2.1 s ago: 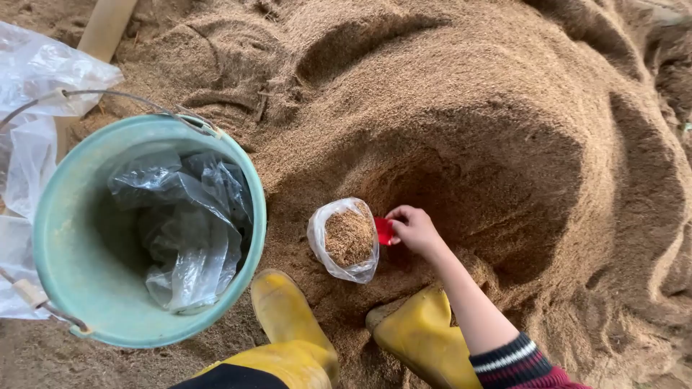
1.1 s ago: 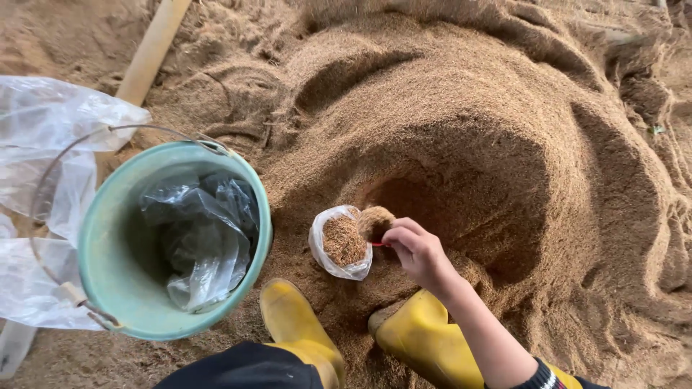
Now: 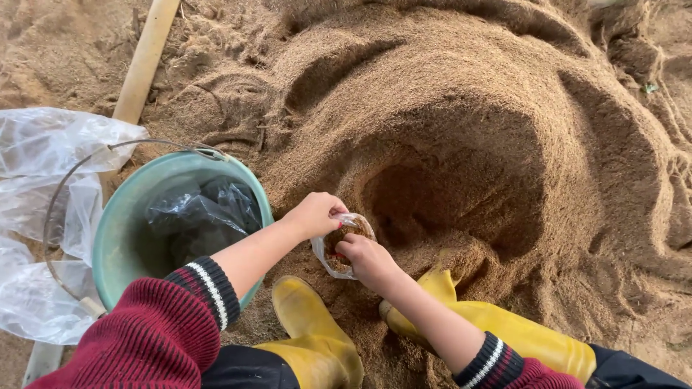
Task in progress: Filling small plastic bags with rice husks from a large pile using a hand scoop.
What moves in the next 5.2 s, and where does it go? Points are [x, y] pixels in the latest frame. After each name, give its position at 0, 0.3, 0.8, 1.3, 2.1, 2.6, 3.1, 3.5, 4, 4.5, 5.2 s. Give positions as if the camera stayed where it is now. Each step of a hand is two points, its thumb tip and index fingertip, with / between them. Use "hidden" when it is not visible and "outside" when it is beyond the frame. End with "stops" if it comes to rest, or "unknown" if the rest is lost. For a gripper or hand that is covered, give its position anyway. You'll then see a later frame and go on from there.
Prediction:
small red plastic scoop: [341, 257] [340, 250] [352, 230] [436, 219] [382, 208] [352, 252] [420, 245] [417, 197] [385, 202] [348, 246] [399, 178]
left hand: [340, 227]/[345, 217] [332, 213]/[342, 211] [334, 216]/[338, 210] [329, 243]/[311, 228] [318, 250]/[314, 259] [331, 246]/[320, 256] [328, 246]/[322, 258] [329, 248]/[324, 256] [327, 258]/[314, 268] [330, 252]/[316, 263] [323, 253]/[314, 265]
right hand: [348, 250]/[344, 253] [348, 248]/[340, 244] [373, 227]/[367, 225] [440, 220]/[437, 219] [385, 225]/[385, 233] [363, 238]/[360, 241] [421, 228]/[420, 232] [420, 215]/[418, 213] [390, 218]/[389, 218] [365, 239]/[362, 240] [410, 189]/[407, 187]

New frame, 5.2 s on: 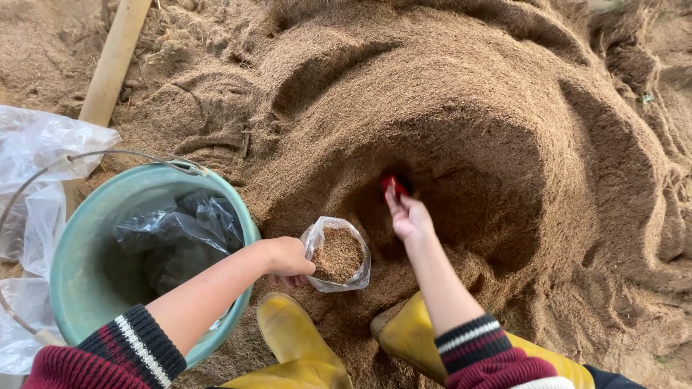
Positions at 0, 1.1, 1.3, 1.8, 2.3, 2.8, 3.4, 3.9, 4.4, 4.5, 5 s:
small red plastic scoop: [391, 185] [393, 261] [384, 241] [374, 208] [339, 266] [384, 238] [383, 224] [370, 207] [360, 253] [343, 261] [335, 258]
left hand: [310, 271]/[300, 283] [307, 270]/[295, 283] [307, 269]/[295, 281] [311, 266]/[299, 277] [310, 266]/[290, 274] [305, 266]/[289, 279] [318, 257]/[297, 242] [323, 246]/[316, 232] [316, 245]/[313, 241] [315, 245]/[312, 241] [311, 236]/[314, 235]
right hand: [403, 197]/[400, 194] [390, 251]/[394, 250] [386, 235]/[388, 233] [383, 222]/[382, 226] [351, 257]/[352, 254] [397, 225]/[395, 225] [384, 222]/[385, 222] [380, 218]/[380, 225] [380, 257]/[373, 273] [369, 263]/[358, 275] [328, 255]/[326, 260]

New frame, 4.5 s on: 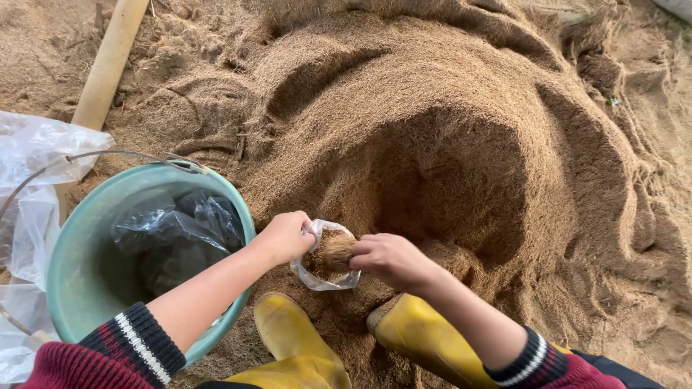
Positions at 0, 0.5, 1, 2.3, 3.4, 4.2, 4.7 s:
small red plastic scoop: [339, 253] [331, 251] [323, 250] [371, 208] [384, 240] [359, 216] [377, 210]
left hand: [311, 241]/[308, 238] [307, 231]/[309, 231] [305, 227]/[310, 222] [300, 258]/[286, 222] [297, 261]/[293, 229] [305, 254]/[292, 230] [298, 271]/[291, 232]
right hand: [364, 254]/[354, 266] [324, 251]/[321, 255] [331, 235]/[333, 239] [374, 223]/[374, 228] [393, 224]/[390, 229] [360, 218]/[358, 215] [384, 228]/[381, 230]

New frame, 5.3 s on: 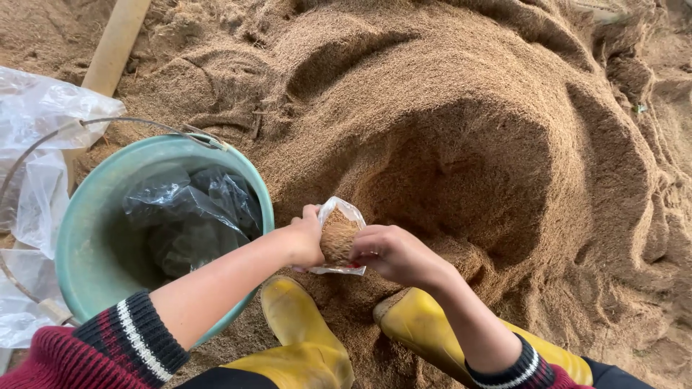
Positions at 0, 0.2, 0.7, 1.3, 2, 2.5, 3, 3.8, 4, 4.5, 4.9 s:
small red plastic scoop: [343, 249] [344, 254] [348, 237] [365, 244] [372, 196] [354, 240] [328, 251] [378, 259] [363, 241] [374, 194] [375, 200]
small clear bag of rice husks: [338, 237] [338, 238] [336, 234] [326, 232] [329, 240] [318, 248] [322, 248] [327, 244] [328, 242] [330, 238] [333, 231]
left hand: [313, 269]/[313, 215] [320, 269]/[316, 217] [310, 259]/[307, 214] [299, 230]/[290, 201] [327, 218]/[335, 200] [329, 206]/[329, 210] [331, 208]/[338, 198] [308, 257]/[295, 223] [306, 260]/[292, 224] [302, 264]/[293, 223] [307, 261]/[299, 218]
right hand: [358, 259]/[356, 263] [347, 245]/[344, 247] [359, 212]/[352, 223] [365, 228]/[365, 230] [377, 208]/[375, 209] [369, 255]/[363, 258] [341, 236]/[340, 237] [381, 243]/[379, 243] [367, 228]/[367, 228] [372, 209]/[373, 207] [382, 221]/[379, 219]

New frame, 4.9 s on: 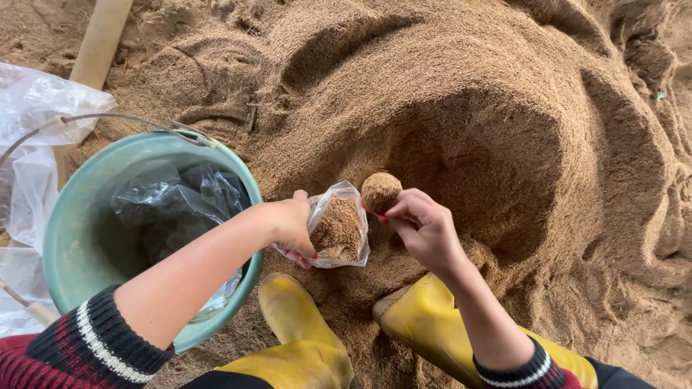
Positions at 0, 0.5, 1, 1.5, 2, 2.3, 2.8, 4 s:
small red plastic scoop: [381, 196] [343, 260] [375, 214] [398, 216] [369, 197] [366, 187] [396, 207] [400, 233]
left hand: [308, 258]/[301, 212] [312, 269]/[308, 224] [312, 266]/[302, 221] [323, 234]/[302, 202] [320, 225]/[313, 197] [328, 220]/[355, 189] [349, 217]/[355, 221] [310, 203]/[311, 182]
right hand: [387, 219]/[384, 216] [351, 248]/[348, 248] [391, 194]/[385, 197] [399, 213]/[399, 212] [369, 192]/[368, 192] [373, 199]/[373, 199] [407, 226]/[404, 226] [410, 218]/[404, 219]

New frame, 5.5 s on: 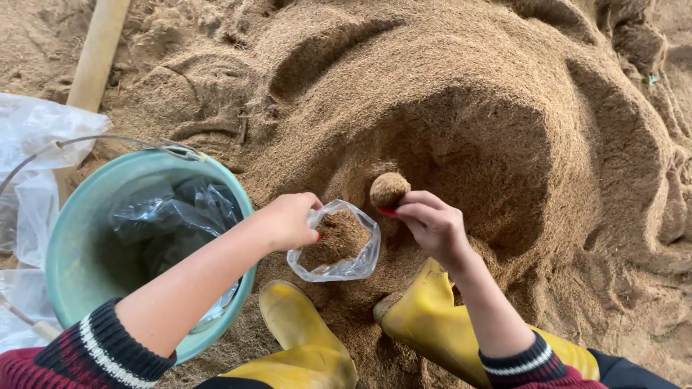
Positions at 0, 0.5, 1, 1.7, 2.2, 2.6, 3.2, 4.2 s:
small red plastic scoop: [389, 194] [354, 246] [353, 207] [378, 184] [360, 228] [337, 242] [450, 230] [360, 220]
small clear bag of rice husks: [336, 242] [342, 255] [315, 247] [323, 248] [328, 247] [330, 248] [304, 252] [309, 246]
left hand: [314, 241]/[317, 215] [317, 238]/[329, 224] [280, 230]/[283, 233] [299, 232]/[291, 241] [309, 221]/[301, 231] [314, 219]/[306, 227] [297, 239]/[289, 216] [312, 213]/[310, 217]
right hand: [397, 211]/[395, 215] [377, 233]/[374, 237] [366, 198]/[365, 195] [383, 196]/[383, 203] [378, 240]/[372, 251] [360, 237]/[357, 242] [455, 225]/[447, 226] [379, 235]/[373, 246]

